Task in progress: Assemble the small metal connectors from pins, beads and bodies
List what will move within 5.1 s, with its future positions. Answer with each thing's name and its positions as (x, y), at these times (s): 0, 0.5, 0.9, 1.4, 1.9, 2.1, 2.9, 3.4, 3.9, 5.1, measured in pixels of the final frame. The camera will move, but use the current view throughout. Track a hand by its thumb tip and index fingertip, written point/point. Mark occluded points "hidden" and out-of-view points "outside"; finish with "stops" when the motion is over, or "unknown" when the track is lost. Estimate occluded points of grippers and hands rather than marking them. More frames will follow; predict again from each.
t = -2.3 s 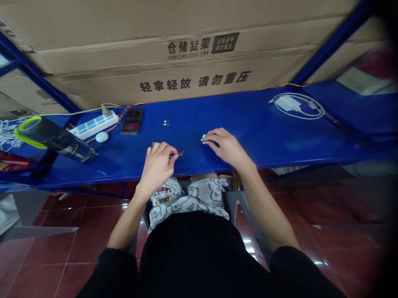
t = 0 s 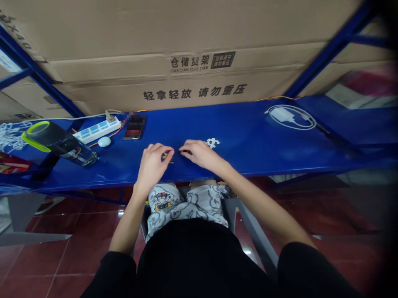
gold pin with white bead: (181, 152) (189, 159) (189, 160) (188, 158) (190, 158) (189, 157) (190, 155) (193, 156) hidden hidden
left hand: (173, 152)/(174, 151) (188, 161)/(189, 157) (188, 162)/(188, 160) (187, 160)/(186, 160) (189, 160)/(188, 159) (188, 158)/(187, 158) (188, 156)/(188, 160) (188, 156)/(188, 159) (153, 160)/(154, 162) (157, 158)/(157, 158)
right hand: (182, 152)/(178, 152) (192, 160)/(190, 160) (191, 161)/(189, 161) (191, 160)/(189, 159) (191, 158)/(191, 160) (191, 157)/(190, 160) (191, 159)/(191, 156) (193, 159)/(194, 156) (204, 148)/(202, 148) (202, 150)/(195, 150)

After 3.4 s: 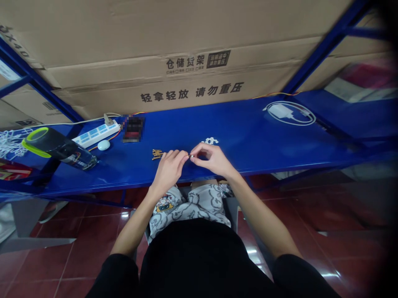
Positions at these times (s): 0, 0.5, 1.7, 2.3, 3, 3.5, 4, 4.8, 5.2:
left hand: (187, 157)/(187, 159) (152, 162)/(154, 163) (156, 159)/(156, 159) (152, 159)/(154, 157) (156, 160)/(156, 157) (182, 158)/(189, 154) (191, 163)/(193, 153) (191, 161)/(193, 156) (150, 142)/(153, 145)
right hand: (191, 159)/(192, 156) (203, 148)/(201, 148) (200, 150)/(193, 150) (202, 149)/(194, 149) (200, 150)/(196, 150) (196, 154)/(187, 149) (196, 158)/(185, 148) (200, 157)/(187, 148) (201, 158)/(188, 149)

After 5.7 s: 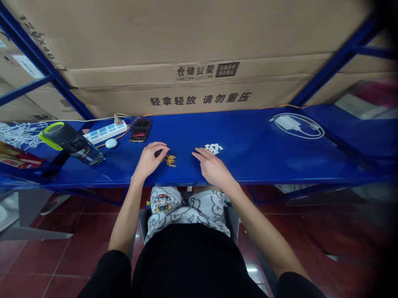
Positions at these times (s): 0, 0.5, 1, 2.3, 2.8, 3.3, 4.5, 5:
gold connector pin: hidden hidden hidden (179, 149) (190, 157) (189, 155) (190, 157) (190, 160)
left hand: (167, 149)/(170, 151) (168, 152)/(169, 153) (169, 152)/(170, 153) (178, 150)/(178, 148) (186, 156)/(187, 148) (186, 155)/(187, 147) (188, 158)/(187, 152) (191, 161)/(191, 154)
right hand: (204, 163)/(193, 153) (203, 163)/(192, 153) (203, 163)/(192, 153) (207, 151)/(205, 152) (194, 159)/(191, 160) (195, 158)/(190, 158) (195, 159)/(193, 158) (194, 160)/(192, 161)

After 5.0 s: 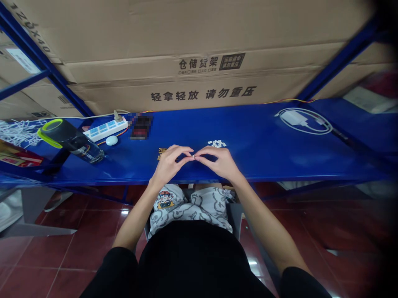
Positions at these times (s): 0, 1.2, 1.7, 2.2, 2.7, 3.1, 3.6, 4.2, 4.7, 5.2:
left hand: (194, 158)/(193, 151) (184, 155)/(189, 150) (184, 154)/(189, 150) (184, 155)/(190, 150) (184, 155)/(190, 150) (184, 155)/(189, 150) (178, 150)/(185, 146) (170, 151)/(173, 152) (175, 151)/(176, 152) (182, 148)/(182, 149)
right hand: (197, 157)/(194, 158) (198, 156)/(189, 149) (198, 155)/(189, 149) (198, 156)/(189, 149) (198, 155)/(190, 150) (198, 156)/(190, 150) (206, 148)/(210, 140) (204, 149)/(205, 141) (207, 149)/(202, 149) (199, 152)/(194, 152)

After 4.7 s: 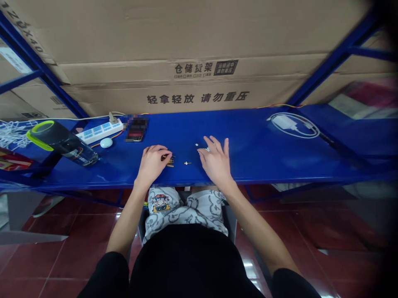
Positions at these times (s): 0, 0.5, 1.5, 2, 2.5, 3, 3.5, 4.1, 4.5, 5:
gold connector pin: hidden (181, 151) (190, 155) (190, 155) (190, 156) (191, 158) (191, 157) (190, 156) (189, 156) (186, 160)
left hand: (171, 154)/(172, 155) (178, 151)/(178, 152) (189, 156)/(189, 155) (189, 156)/(189, 155) (189, 157)/(189, 156) (191, 159)/(190, 159) (192, 160)/(189, 160) (191, 158)/(189, 158) (181, 154)/(186, 152) (179, 157)/(183, 152)
right hand: (202, 153)/(198, 152) (194, 155)/(189, 156) (195, 157)/(192, 154) (196, 157)/(191, 152) (195, 158)/(191, 156) (194, 159)/(190, 158) (194, 158)/(192, 158) (193, 158)/(190, 157) (194, 155)/(190, 157) (191, 159)/(187, 160)

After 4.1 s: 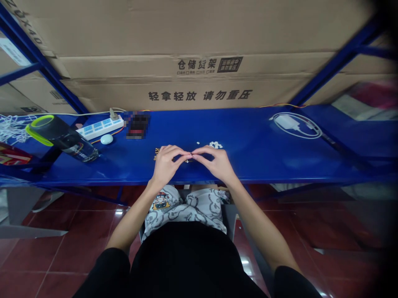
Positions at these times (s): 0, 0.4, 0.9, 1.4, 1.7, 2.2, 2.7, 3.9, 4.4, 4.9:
left hand: (192, 156)/(190, 156) (183, 151)/(187, 149) (180, 154)/(184, 150) (180, 155)/(185, 149) (181, 155)/(185, 149) (179, 155)/(184, 149) (180, 155)/(184, 148) (179, 155)/(184, 149) (170, 150)/(177, 146) (162, 150)/(164, 152)
right hand: (194, 156)/(192, 155) (195, 153)/(191, 154) (192, 157)/(188, 158) (198, 157)/(188, 151) (197, 157)/(187, 150) (197, 156)/(188, 150) (197, 156)/(188, 150) (201, 151)/(199, 140) (201, 150)/(198, 152) (200, 150)/(195, 151)

